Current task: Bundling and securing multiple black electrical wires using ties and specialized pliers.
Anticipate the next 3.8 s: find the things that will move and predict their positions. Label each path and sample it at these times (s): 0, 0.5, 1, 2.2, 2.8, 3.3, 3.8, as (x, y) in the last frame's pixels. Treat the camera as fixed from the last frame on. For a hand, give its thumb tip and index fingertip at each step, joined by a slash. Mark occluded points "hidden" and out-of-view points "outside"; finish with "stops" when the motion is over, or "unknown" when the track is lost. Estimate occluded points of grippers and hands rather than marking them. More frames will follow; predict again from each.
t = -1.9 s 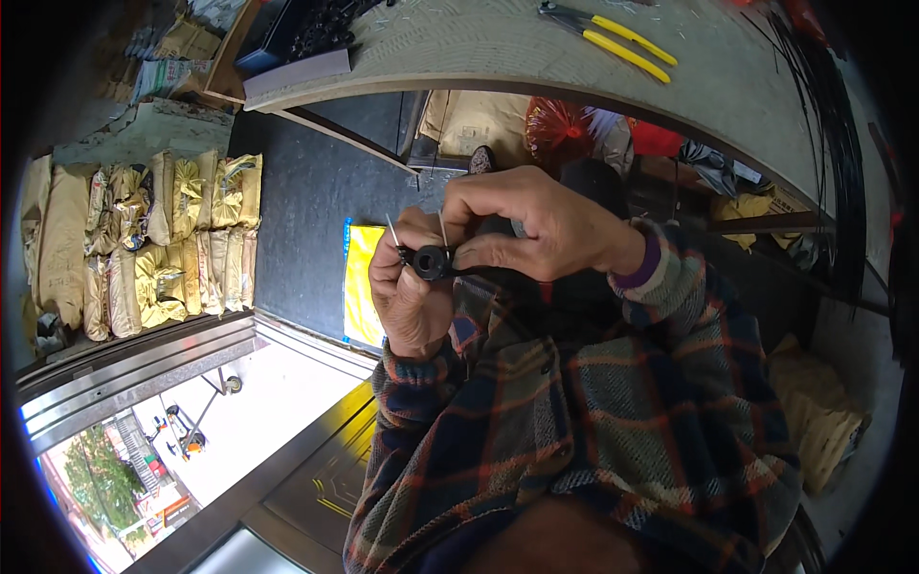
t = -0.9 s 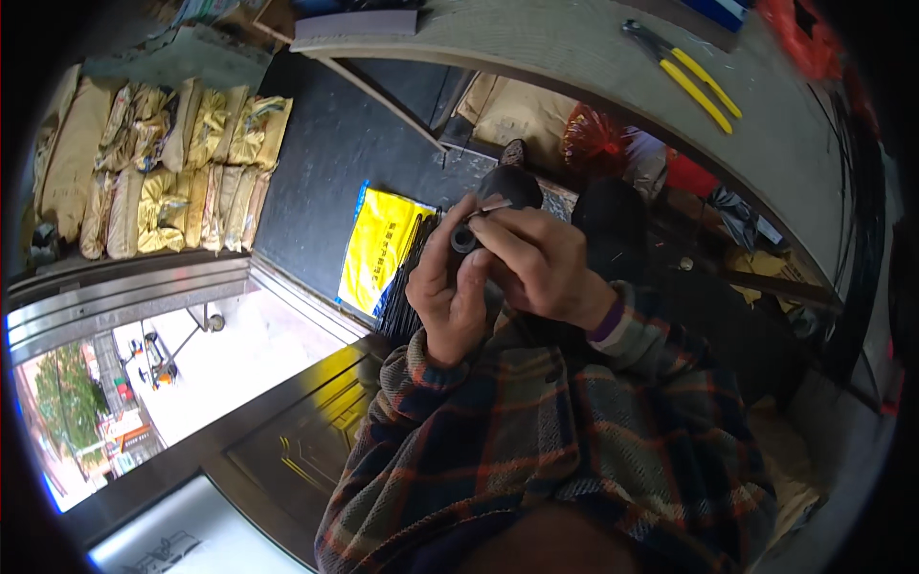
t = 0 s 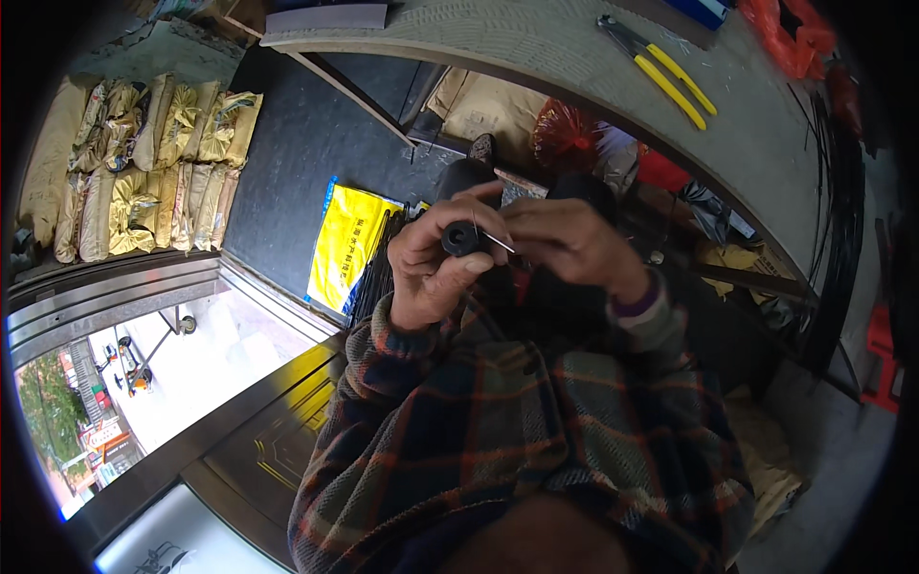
black rod bundle with round plastic hub: (461, 238) (468, 230) (421, 223) (470, 304) (498, 292) (521, 316) (497, 266)
yellow-handled cutting pliers: (656, 65) (656, 65) (661, 40) (576, 310) (605, 280) (619, 333) (599, 251)
thin silver tie wire: (497, 241) (504, 233) (445, 203) (499, 313) hidden hidden hidden
left hand: (480, 266)/(489, 232) (492, 252)/(492, 221) (389, 247)/(463, 219) (512, 359)/(521, 271) (542, 342)/(554, 254) (533, 370)/(573, 288) (547, 305)/(536, 230)
right hand: (507, 257)/(494, 235) (538, 164)/(532, 117) (662, 56)/(665, 69) (611, 346)/(588, 281) (633, 295)/(622, 260) (636, 365)/(610, 318) (612, 271)/(608, 234)

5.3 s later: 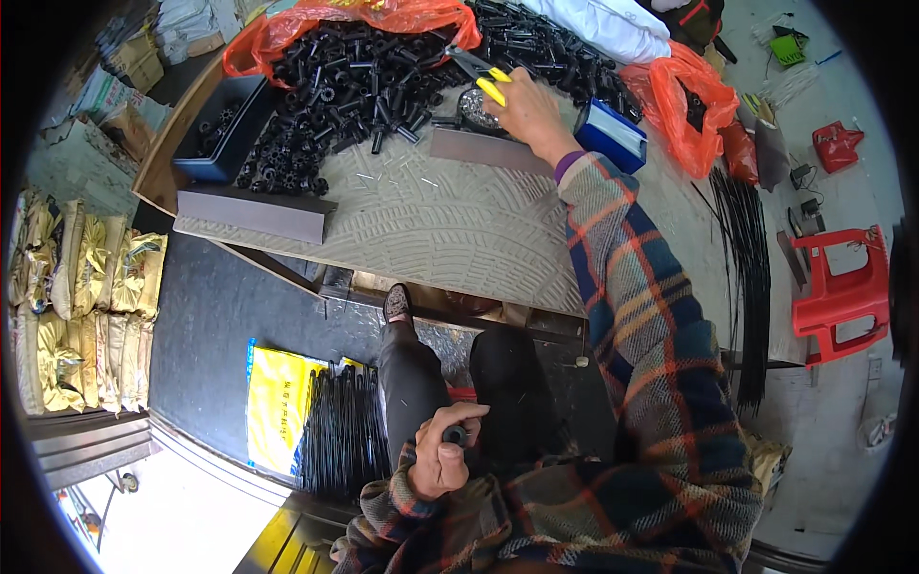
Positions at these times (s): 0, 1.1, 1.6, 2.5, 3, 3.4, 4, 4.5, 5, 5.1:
black rod bundle with round plastic hub: (454, 436) (492, 518) (519, 534) (459, 524) (449, 511) (449, 502) (467, 502) (483, 499) (289, 559) (256, 555)
yellow-handled cutting pliers: (484, 76) (592, 474) (628, 493) (553, 490) (539, 461) (540, 468) (540, 459) (583, 475) (625, 274) (634, 240)
left hand: (453, 445)/(478, 405) (479, 546)/(506, 475) (518, 565)/(528, 497) (463, 555)/(467, 482) (437, 539)/(462, 472) (443, 533)/(463, 458) (466, 531)/(479, 456) (476, 526)/(503, 469) unknown
right hand: (488, 107)/(494, 93) (523, 479)/(536, 475) (549, 517)/(553, 518) (474, 518)/(478, 511) (555, 447)/(539, 439) (561, 437)/(542, 423) (564, 450)/(553, 446) (608, 479)/(588, 478) (616, 273)/(620, 249) (631, 242)/(632, 216)

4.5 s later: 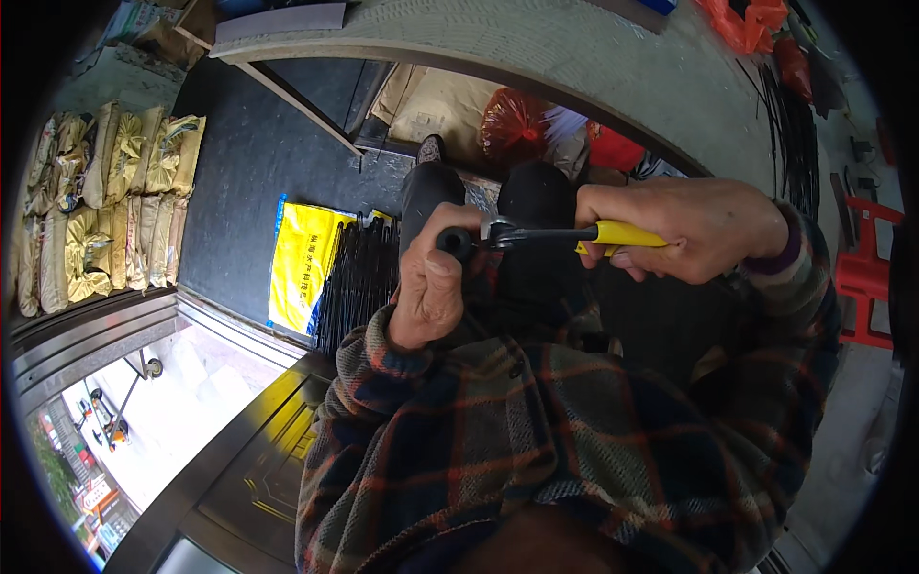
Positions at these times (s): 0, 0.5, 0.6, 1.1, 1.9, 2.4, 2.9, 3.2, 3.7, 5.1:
black rod bundle with round plastic hub: (454, 243) (227, 326) (206, 340) hidden hidden hidden hidden hidden hidden hidden
yellow-handled cutting pliers: (589, 237) (650, 81) (665, 69) (677, 78) stops
bundle of thin black rods: hidden hidden hidden hidden (785, 172) (790, 174) (852, 173) (836, 137) (815, 47) outside
left hand: (431, 258)/(490, 226) (110, 457)/(119, 411) (149, 540)/(147, 491) (351, 220)/(327, 201) (485, 230)/(480, 210) (479, 229)/(480, 221) (481, 228)/(482, 222) (473, 228)/(473, 222) (467, 229)/(467, 226) unknown
right hand: (623, 261)/(595, 246) (643, 85)/(647, 64) (663, 74)/(665, 52) (759, 194)/(793, 184) (772, 161)/(785, 175) (795, 163)/(800, 170) (845, 164)/(847, 176) (859, 121)/(859, 130) unknown

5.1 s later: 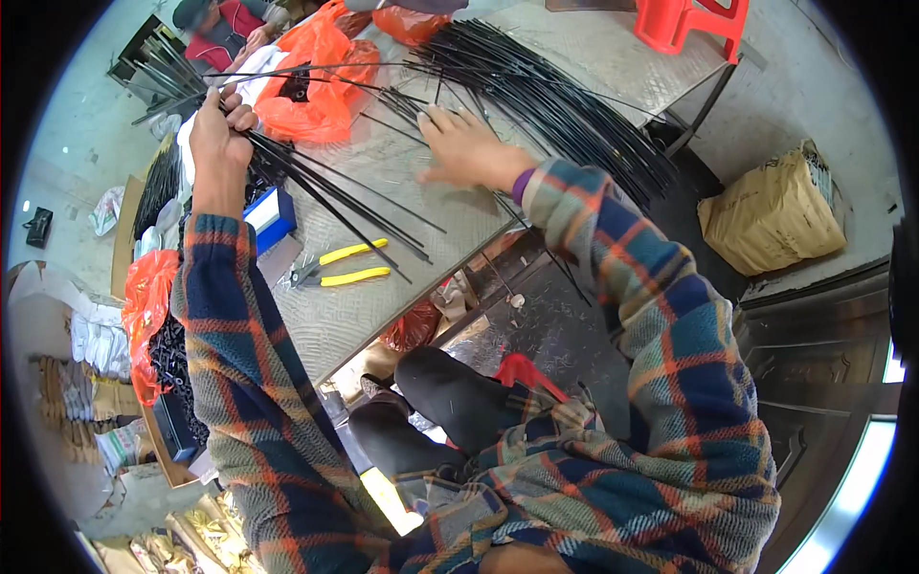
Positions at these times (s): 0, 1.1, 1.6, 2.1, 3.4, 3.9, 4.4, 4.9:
bundle of thin black rods: (266, 148) (155, 449) (194, 438) (187, 410) (189, 435) (184, 416) (202, 376) (191, 410)
left hand: (207, 91)/(230, 87) (92, 397)/(109, 385) (136, 418)/(147, 387) (142, 395)/(149, 366) (139, 428)/(139, 401) (145, 409)/(148, 368) (167, 374)/(176, 332) (143, 418)/(158, 365)
right hand: (427, 144)/(422, 111) (149, 347)/(178, 347) (101, 289)/(108, 290) (163, 414)/(153, 379) (177, 110)/(190, 103) (458, 106)/(464, 107) (151, 298)/(157, 269) (207, 419)/(220, 416)

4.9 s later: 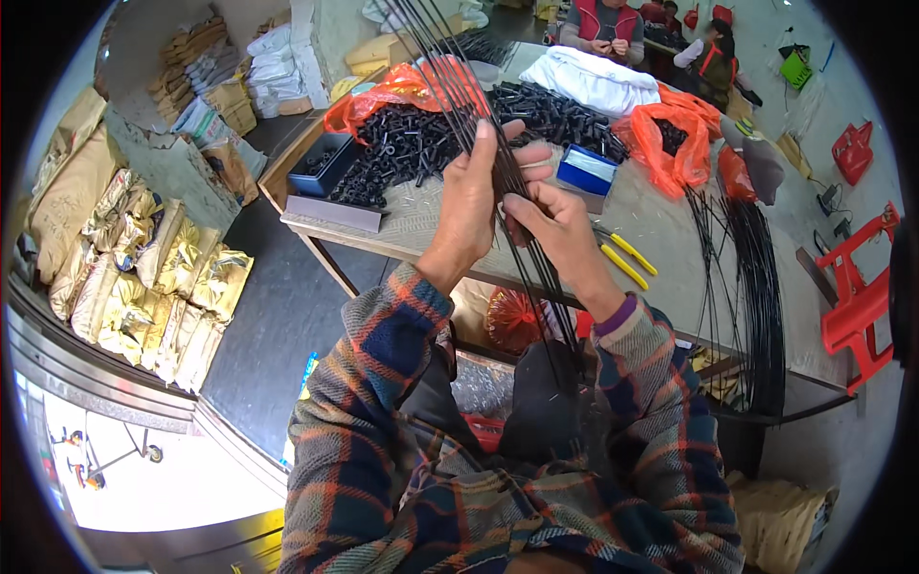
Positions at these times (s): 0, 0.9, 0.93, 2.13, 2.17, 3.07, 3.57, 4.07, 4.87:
bundle of thin black rods: (505, 179) (479, 192) (481, 190) (547, 216) (551, 214) (536, 235) (499, 276) (518, 268) (517, 267)
left hand: (480, 123)/(517, 129) (474, 146)/(495, 137) (476, 144)/(496, 134) (533, 239)/(537, 219) (535, 254)/(538, 232) (554, 183)/(568, 172) (495, 308)/(528, 230) (524, 292)/(538, 243) (520, 282)/(541, 244)
right hand: (509, 200)/(505, 212) (491, 209)/(483, 215) (486, 219)/(476, 228) (580, 286)/(560, 296) (584, 281)/(564, 290) (559, 279)/(546, 274) (489, 327)/(480, 325) (549, 317)/(548, 302) (601, 156)/(603, 157)

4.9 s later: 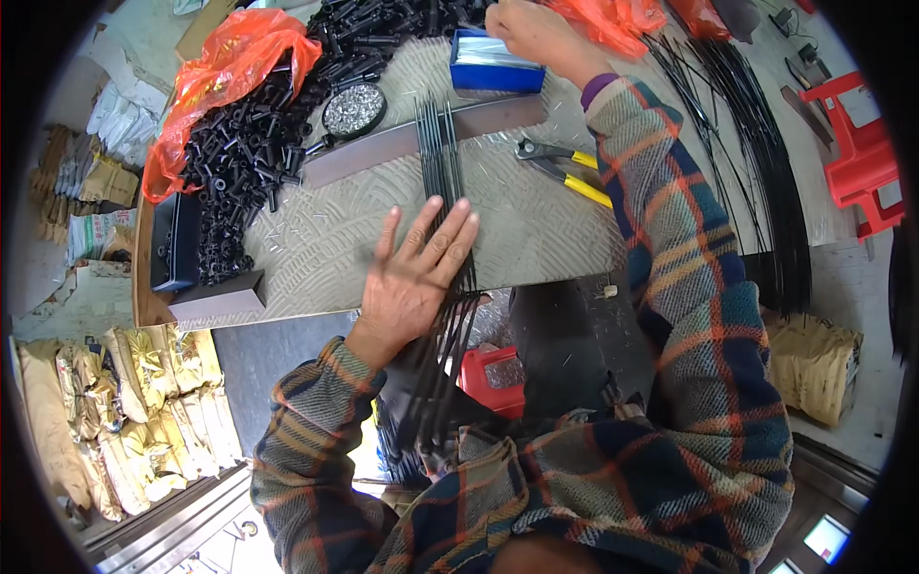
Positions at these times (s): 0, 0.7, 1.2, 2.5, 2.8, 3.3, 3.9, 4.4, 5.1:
bundle of thin black rods: (452, 265) (452, 276) (451, 278) (457, 282) (459, 284) (461, 284) (457, 284) (454, 277) (458, 286)
left hand: (465, 280)/(472, 216) (436, 268)/(466, 211) (443, 269)/(459, 210) (439, 269)/(464, 210) (451, 280)/(466, 208) (445, 270)/(466, 207) (469, 291)/(469, 205) (474, 288)/(459, 203) (496, 325)/(462, 223)
right hand: (509, 32)/(513, 32) (480, 95)/(475, 90) (476, 97)/(467, 93) (470, 92)/(464, 92) (471, 92)/(466, 90) (483, 86)/(480, 85) (475, 88)/(472, 87) (504, 34)/(507, 38) (471, 55)/(464, 47)

